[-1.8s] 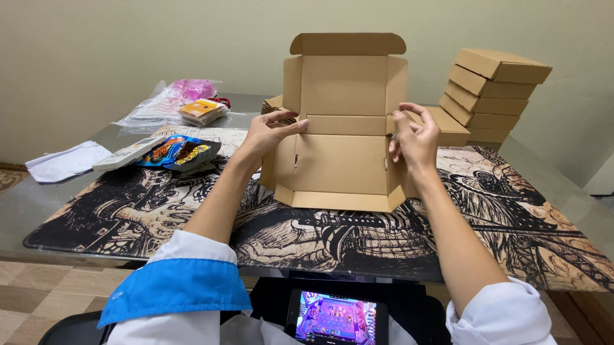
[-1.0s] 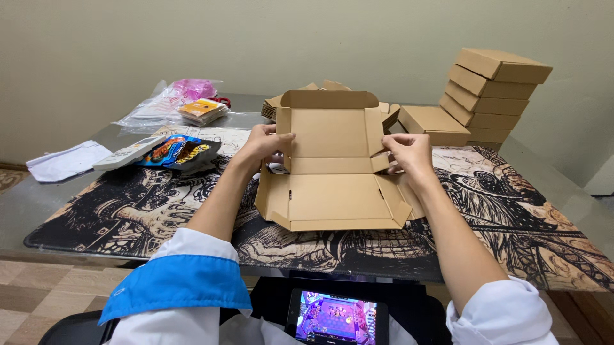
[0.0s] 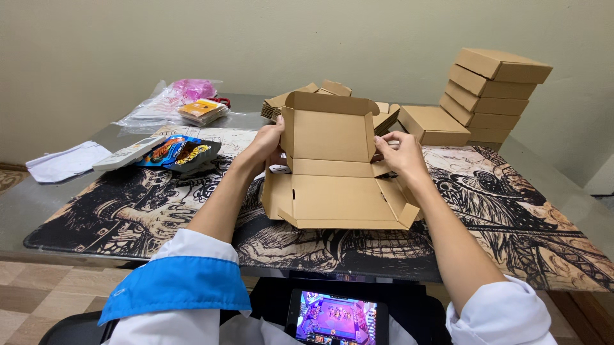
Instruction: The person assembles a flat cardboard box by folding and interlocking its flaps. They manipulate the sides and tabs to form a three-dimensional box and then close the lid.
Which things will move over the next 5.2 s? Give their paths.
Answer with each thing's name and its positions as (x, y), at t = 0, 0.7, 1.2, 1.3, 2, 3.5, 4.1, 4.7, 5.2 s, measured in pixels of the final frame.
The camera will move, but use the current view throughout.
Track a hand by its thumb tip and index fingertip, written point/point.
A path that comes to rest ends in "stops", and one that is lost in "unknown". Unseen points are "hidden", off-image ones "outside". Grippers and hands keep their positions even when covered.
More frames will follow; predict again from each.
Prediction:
brown cardboard mailer box: (333, 167) (333, 170) (338, 174) (339, 176) (340, 180) (338, 184) (341, 184) stops
left hand: (296, 112)/(297, 134) (297, 121)/(296, 131) (298, 121)/(298, 130) (298, 121)/(297, 128) (294, 125)/(298, 116) (295, 113)/(295, 116) (306, 108)/(306, 112) (290, 103)/(299, 106) (292, 108)/(297, 102)
right hand: (374, 140)/(376, 140) (369, 141)/(371, 143) (394, 137)/(394, 130) (392, 139)/(393, 130) (392, 138)/(397, 124) (386, 136)/(372, 110) (382, 119)/(389, 106) (401, 114)/(397, 107) (395, 119)/(394, 100)

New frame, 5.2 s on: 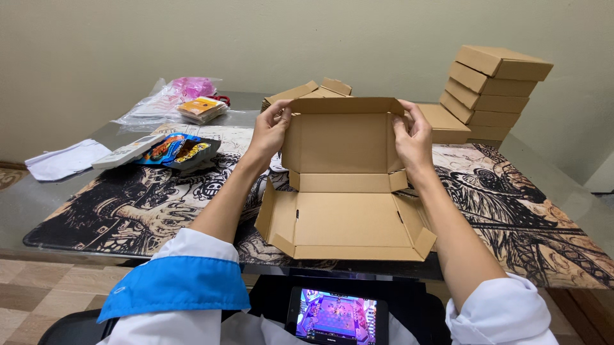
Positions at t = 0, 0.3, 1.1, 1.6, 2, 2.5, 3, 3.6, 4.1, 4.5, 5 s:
brown cardboard mailer box: (344, 182) (345, 184) (344, 187) (345, 189) (332, 174) (327, 172) (327, 171) (329, 174) (333, 167) (327, 146) (330, 160)
left hand: (291, 106)/(296, 100) (295, 117)/(299, 106) (298, 122)/(306, 111) (310, 141)/(304, 123) (297, 140)/(286, 139) (294, 137)/(283, 139) (300, 141)/(292, 137) (310, 154)/(308, 139) (306, 145)/(307, 138) (289, 128)/(283, 125) (307, 158)/(308, 140)
right hand: (394, 117)/(393, 98) (393, 121)/(393, 105) (390, 127)/(383, 114) (383, 132)/(384, 114) (390, 122)/(386, 115) (335, 161)/(328, 161) (334, 172)/(325, 170) (346, 166)/(328, 168) (347, 147)/(334, 149) (338, 149)/(328, 154) (340, 164)/(327, 167)

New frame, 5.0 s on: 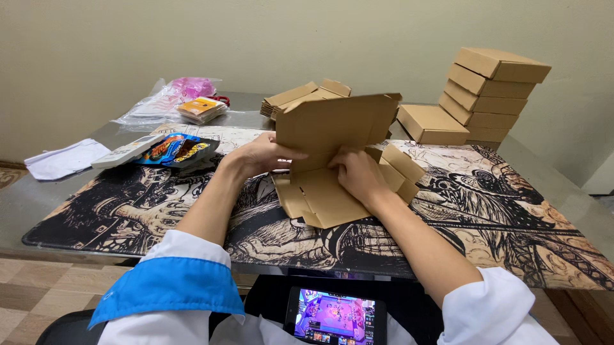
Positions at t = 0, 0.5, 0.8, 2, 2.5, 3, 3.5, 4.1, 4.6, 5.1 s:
brown cardboard mailer box: (331, 160) (328, 158) (325, 153) (326, 112) (344, 128) (336, 127) (336, 128) (340, 123) (348, 122) (353, 130)
left hand: (308, 158)/(309, 140) (305, 167)/(307, 146) (295, 148)/(293, 135) (306, 123)/(295, 121) (334, 150)/(329, 133) (309, 124)/(307, 124) (311, 131)/(306, 123) (320, 134)/(313, 117) (325, 142)/(319, 113) (332, 154)/(317, 113)
right hand: (341, 165)/(328, 167) (342, 164)/(334, 170) (352, 152)/(342, 160) (369, 124)/(390, 109) (381, 116)/(387, 110) (382, 113)/(365, 116) (375, 119)/(371, 117) (370, 119)/(372, 114) (373, 123)/(378, 118) (376, 127)/(371, 136)

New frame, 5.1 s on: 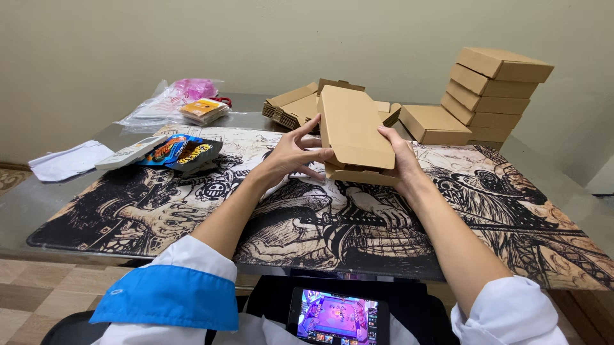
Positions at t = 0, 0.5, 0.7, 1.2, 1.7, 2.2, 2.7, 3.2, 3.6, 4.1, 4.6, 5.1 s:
left hand: (334, 154)/(319, 114) (336, 155)/(321, 119) (336, 150)/(323, 121) (334, 159)/(327, 126) (332, 162)/(323, 131) (333, 159)/(322, 131) (334, 161)/(322, 133) (333, 165)/(320, 134) (328, 164)/(315, 121) (324, 160)/(316, 119) (328, 162)/(320, 120) (332, 164)/(323, 121)

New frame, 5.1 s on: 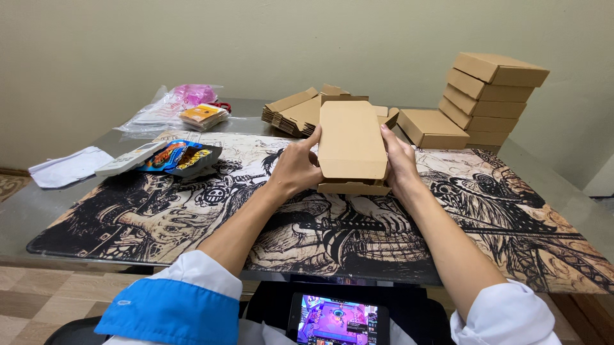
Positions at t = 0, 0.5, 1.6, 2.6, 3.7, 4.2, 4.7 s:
brown cardboard mailer box: (352, 143) (353, 143) (318, 129) (324, 129) (325, 116) stops
left hand: (331, 168)/(322, 125) (327, 169)/(323, 128) (276, 110)/(286, 129) (296, 132)/(281, 142) (302, 134)/(298, 129) (305, 138)/(303, 136) (305, 139)/(302, 135)
right hand: (380, 125)/(377, 131) (383, 125)/(378, 134) (379, 136)/(383, 121) (382, 120)/(393, 113) (339, 145)/(355, 110) stops

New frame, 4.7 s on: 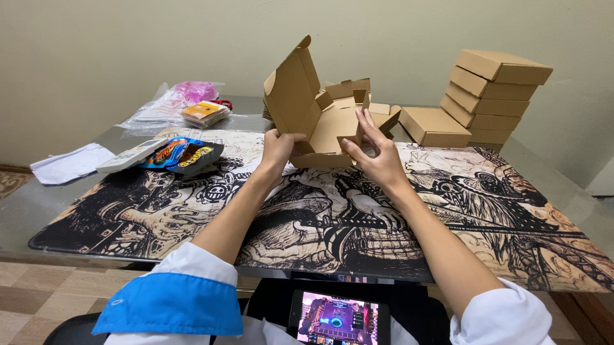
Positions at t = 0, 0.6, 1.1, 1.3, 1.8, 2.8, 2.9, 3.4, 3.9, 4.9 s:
brown cardboard mailer box: (325, 118) (319, 116) (324, 114) (326, 115) (327, 107) (324, 110) (323, 110) (326, 106) (352, 88) (324, 92)
left hand: (307, 137)/(304, 133) (295, 135)/(294, 133) (291, 124)/(296, 124) (295, 129)/(300, 125) (299, 129)/(298, 123) (294, 129)/(292, 129) (287, 122)/(287, 127) (288, 110)/(297, 124) (318, 121)/(323, 127) (330, 138)/(325, 150)
right hand: (343, 143)/(355, 109) (348, 135)/(350, 112) (351, 137)/(346, 114) (351, 137)/(346, 114) (362, 121)/(365, 123) (356, 137)/(346, 115) (363, 144)/(345, 116) (350, 140)/(363, 114) (354, 132)/(387, 118) (337, 143)/(350, 119)

